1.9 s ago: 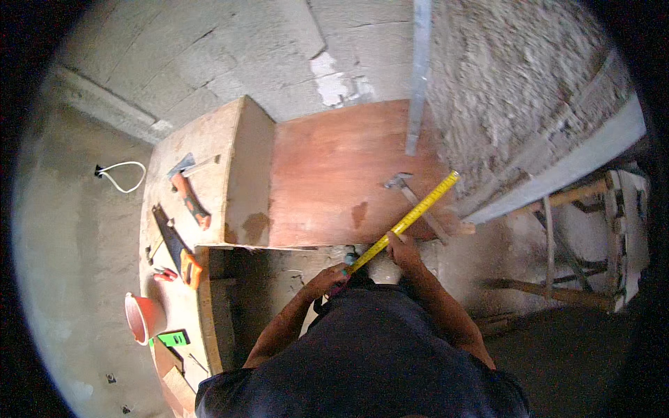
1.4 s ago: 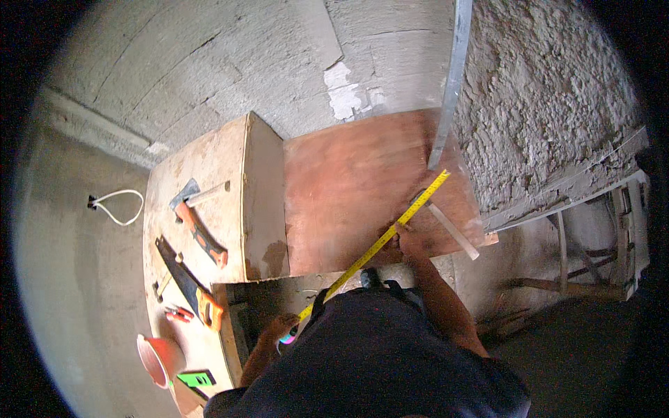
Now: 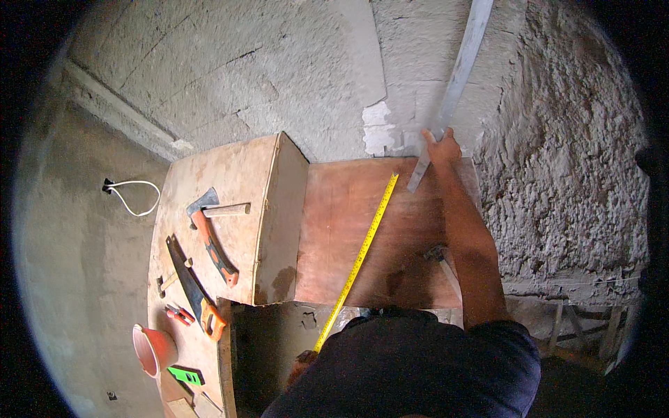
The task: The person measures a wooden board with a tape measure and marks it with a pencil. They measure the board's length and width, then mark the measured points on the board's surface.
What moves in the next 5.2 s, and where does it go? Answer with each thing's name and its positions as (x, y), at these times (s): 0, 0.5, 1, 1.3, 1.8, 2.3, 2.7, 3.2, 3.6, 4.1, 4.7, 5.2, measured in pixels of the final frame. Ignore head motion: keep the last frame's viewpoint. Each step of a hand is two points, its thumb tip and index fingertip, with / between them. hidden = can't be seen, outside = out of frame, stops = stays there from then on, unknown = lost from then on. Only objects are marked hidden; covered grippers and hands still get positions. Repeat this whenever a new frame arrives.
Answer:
yellow tape measure with teal case: (355, 266) (347, 263) (328, 258) (322, 276) (282, 288) (351, 267) (378, 278) (401, 303) (362, 255) (367, 233) (374, 227) (374, 226)
long gray metal straightedge: (455, 89) (439, 126) stops
claw hammer with wooden handle: (447, 271) (447, 267) (411, 223) (367, 207) (272, 159) stops
left hand: (317, 357)/(316, 355) (309, 361)/(310, 356) (304, 352)/(307, 356) (309, 384)/(308, 384) (324, 399)/(326, 398) (308, 361)/(313, 365) (286, 335)/(287, 337) (267, 363)/(266, 363) (269, 335)/(271, 335) (277, 304)/(275, 303) (283, 297)/(281, 299) (273, 293)/(271, 294)
right hand: (422, 132)/(449, 131) (443, 265)/(454, 255) (413, 226)/(416, 221) (366, 213)/(369, 205) (255, 171)/(255, 166) (383, 228)/(366, 236) (432, 235)/(431, 237) (465, 259)/(458, 260) (453, 236)/(448, 240) (452, 225)/(448, 226) stops

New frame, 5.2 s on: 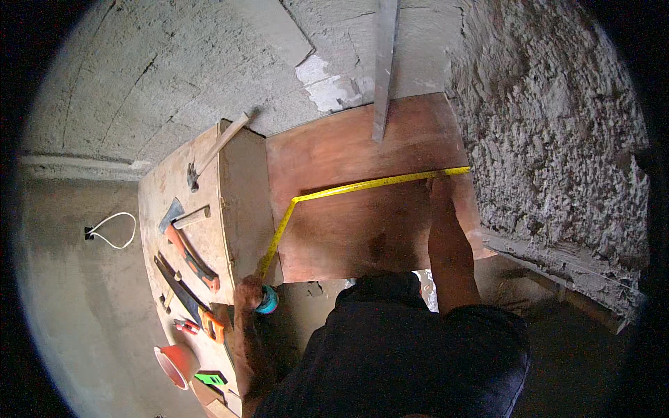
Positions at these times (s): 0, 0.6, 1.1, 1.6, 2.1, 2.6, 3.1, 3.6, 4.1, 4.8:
left hand: (259, 284)/(258, 284) (284, 259)/(286, 258) (276, 244)/(273, 245) (278, 239)/(275, 243) (280, 238)/(279, 241) (280, 241)/(276, 243) (278, 238)/(275, 240) stops

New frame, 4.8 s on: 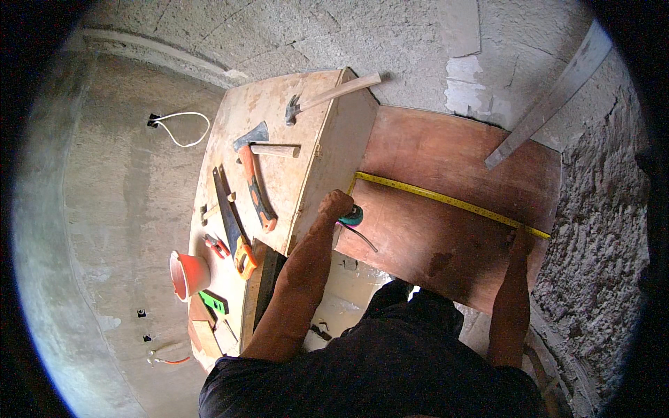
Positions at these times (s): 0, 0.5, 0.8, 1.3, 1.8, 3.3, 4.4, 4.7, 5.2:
left hand: (345, 203)/(340, 203) (345, 207)/(338, 203) (345, 206)/(338, 203) (348, 206)/(338, 202) (349, 201)/(339, 201) (342, 189)/(337, 185) (342, 181)/(338, 178) stops

